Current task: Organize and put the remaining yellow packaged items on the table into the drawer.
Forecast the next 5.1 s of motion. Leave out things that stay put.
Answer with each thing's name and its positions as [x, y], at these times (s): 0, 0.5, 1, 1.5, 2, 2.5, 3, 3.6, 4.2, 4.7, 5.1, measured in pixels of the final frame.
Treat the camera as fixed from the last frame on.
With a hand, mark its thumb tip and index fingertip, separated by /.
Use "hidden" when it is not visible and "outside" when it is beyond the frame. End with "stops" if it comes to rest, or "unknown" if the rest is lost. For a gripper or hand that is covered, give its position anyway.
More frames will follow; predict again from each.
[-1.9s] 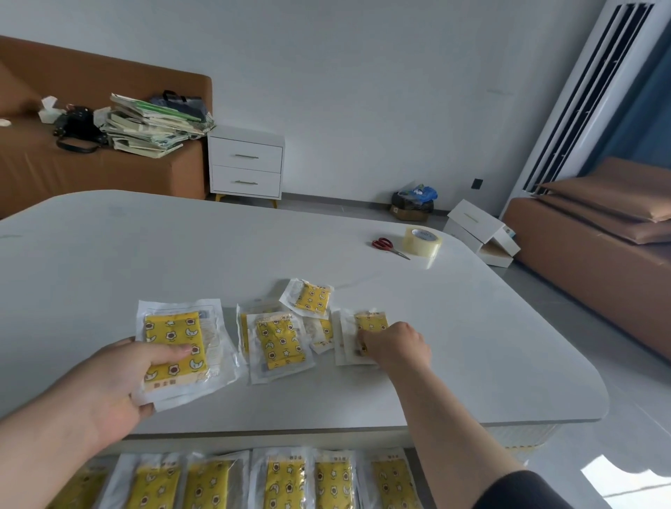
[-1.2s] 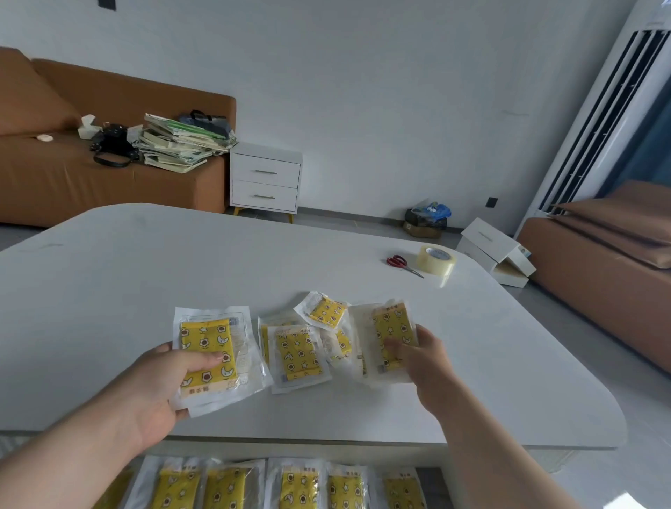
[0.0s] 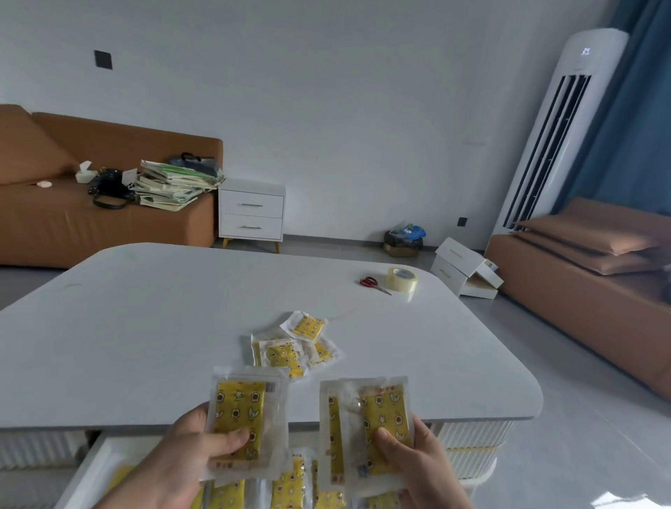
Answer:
stack of yellow packets in clear wrap: [247, 422] [240, 480] [247, 492] [314, 485] [321, 487] stops
pair of yellow packets in clear wrap: [370, 432] [364, 472] [384, 477] [396, 481] [380, 485] [374, 488] stops
left hand: [250, 445]/[256, 415] [245, 497]/[241, 478] [249, 508]/[243, 491] [316, 492]/[306, 479] [321, 491]/[309, 474] [311, 469]/[301, 444] [332, 481]/[325, 456] [332, 481]/[336, 451] [329, 489]/[333, 457] stops
right hand: [361, 436]/[365, 422] [365, 474]/[364, 462] [389, 481]/[385, 472] [397, 480]/[398, 477] [385, 472]/[390, 467] [385, 476]/[390, 469] [374, 480]/[386, 473] [380, 480]/[383, 446] [374, 496]/[372, 453] [377, 488]/[370, 449] [375, 484]/[372, 451]

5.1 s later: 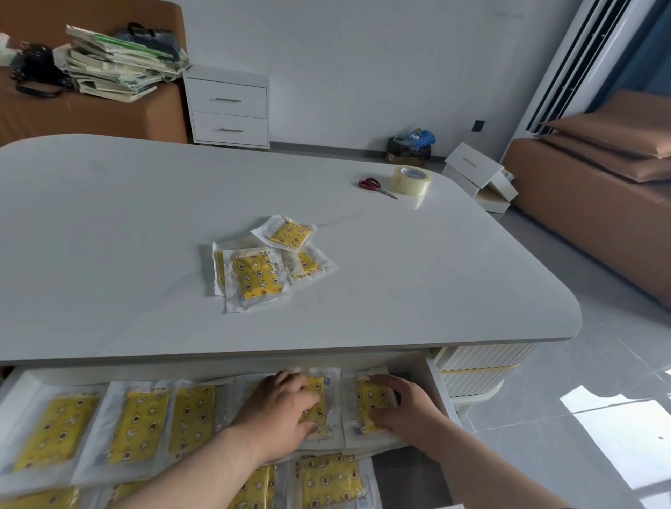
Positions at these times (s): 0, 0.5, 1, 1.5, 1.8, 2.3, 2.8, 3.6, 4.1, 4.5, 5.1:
pair of yellow packets in clear wrap: [371, 407] [372, 408] [372, 393] stops
stack of yellow packets in clear wrap: [254, 275] [254, 275] [254, 275] [254, 275] [254, 275] [253, 275] [220, 265] [188, 254] stops
loose bunch of yellow packets: [298, 248] [298, 248] [298, 248] [298, 248] [298, 248] [298, 248] [298, 248] [291, 257] [295, 276] [293, 276] [282, 274]
left hand: [320, 415]/[325, 383] [320, 400]/[323, 368] [302, 397]/[306, 375] [179, 329]/[182, 321] [200, 277]/[193, 281] [230, 264]/[224, 261] [209, 265]/[211, 260] [166, 244]/[177, 248] stops
right hand: [373, 412]/[369, 375] [375, 406]/[367, 372] [361, 415]/[351, 384] [298, 319]/[290, 306] [284, 272]/[279, 260] [270, 286]/[264, 271] [294, 276]/[282, 262] [274, 234]/[313, 237] [297, 253]/[299, 246] [264, 262]/[296, 246] [270, 260]/[285, 262]

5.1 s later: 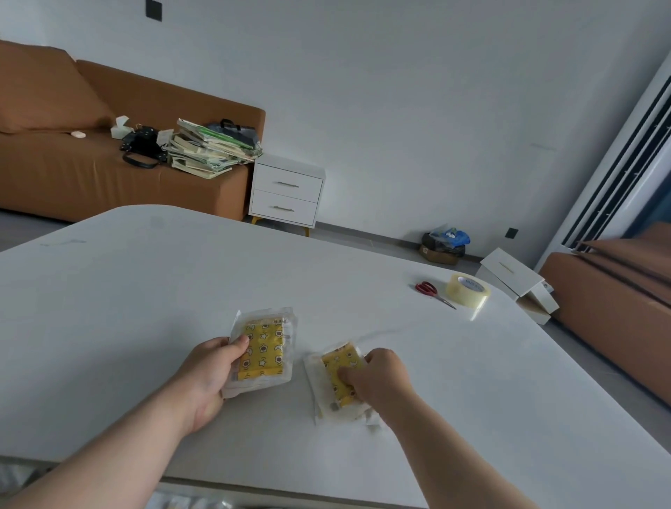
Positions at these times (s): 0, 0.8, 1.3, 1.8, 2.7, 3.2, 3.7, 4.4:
stack of yellow packets in clear wrap: [261, 349] [260, 349] [261, 349] [262, 349] [257, 357] [177, 488] outside outside
loose bunch of yellow packets: [345, 382] [351, 384] [373, 386] [370, 394] [403, 376] [380, 490] outside outside
left hand: [249, 341]/[256, 348] [250, 339]/[257, 347] [250, 339]/[258, 347] [250, 341]/[259, 347] [242, 345]/[256, 350] [177, 470]/[186, 465] outside outside
right hand: [344, 371]/[359, 376] [346, 392]/[362, 361] [370, 404]/[380, 378] [367, 422]/[361, 372] [398, 384]/[387, 365] outside/[361, 475] outside outside

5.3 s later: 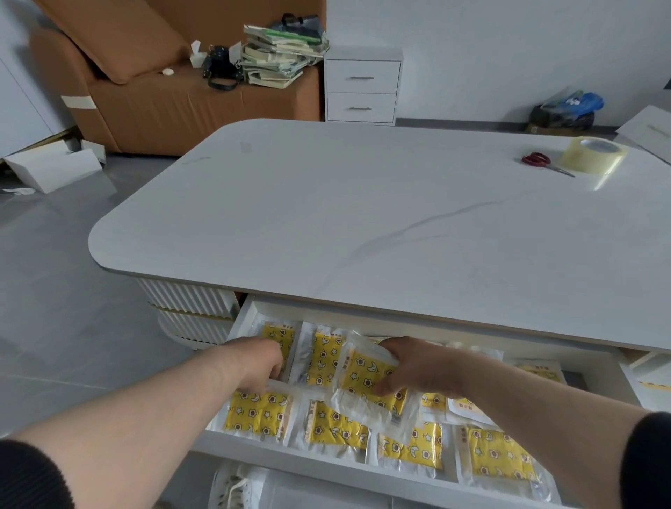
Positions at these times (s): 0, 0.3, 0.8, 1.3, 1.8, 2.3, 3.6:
loose bunch of yellow packets: [373, 385] [373, 387] [333, 420] [335, 419] [336, 423] [332, 422] [329, 421]
left hand: [261, 381]/[266, 387] [260, 382]/[268, 388] [262, 378]/[273, 386] [256, 376]/[275, 378] [256, 378]/[271, 382] [260, 396]/[273, 382] [268, 418]/[274, 400]
right hand: [373, 396]/[363, 366] [371, 399]/[363, 371] [329, 432]/[325, 405] [333, 400]/[337, 378] [330, 406]/[327, 386] [325, 429]/[316, 384] [327, 436]/[314, 404]

